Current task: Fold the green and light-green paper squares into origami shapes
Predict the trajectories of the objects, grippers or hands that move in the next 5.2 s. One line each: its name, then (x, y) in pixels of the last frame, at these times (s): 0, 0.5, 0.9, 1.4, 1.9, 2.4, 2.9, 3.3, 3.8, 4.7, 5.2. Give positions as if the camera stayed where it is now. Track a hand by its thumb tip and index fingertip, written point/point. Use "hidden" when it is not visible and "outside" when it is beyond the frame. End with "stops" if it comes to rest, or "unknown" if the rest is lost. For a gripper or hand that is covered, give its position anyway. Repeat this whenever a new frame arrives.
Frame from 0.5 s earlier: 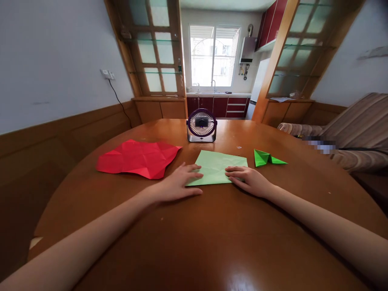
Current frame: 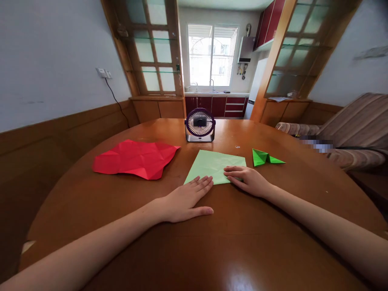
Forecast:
light-green paper square: (213, 167) (213, 167) (214, 166) (213, 167) (214, 167) (215, 168) (214, 168) (214, 172) (206, 167) stops
left hand: (214, 213)/(214, 183) (218, 213)/(214, 184) (220, 211)/(216, 184) (228, 212)/(219, 183) (229, 206)/(220, 183) (205, 195)/(189, 190) (193, 179)/(184, 186) (193, 177)/(197, 174) (189, 175)/(187, 178) (192, 178)/(193, 168) (204, 189)/(201, 182)
right hand: (230, 178)/(222, 177) (230, 178)/(223, 177) (230, 177)/(223, 176) (230, 177)/(223, 177) (230, 178)/(223, 176) (231, 178)/(223, 176) (230, 177)/(222, 165) (233, 173)/(229, 156) (240, 173)/(234, 176) (231, 179)/(227, 175) (223, 172)/(222, 170)

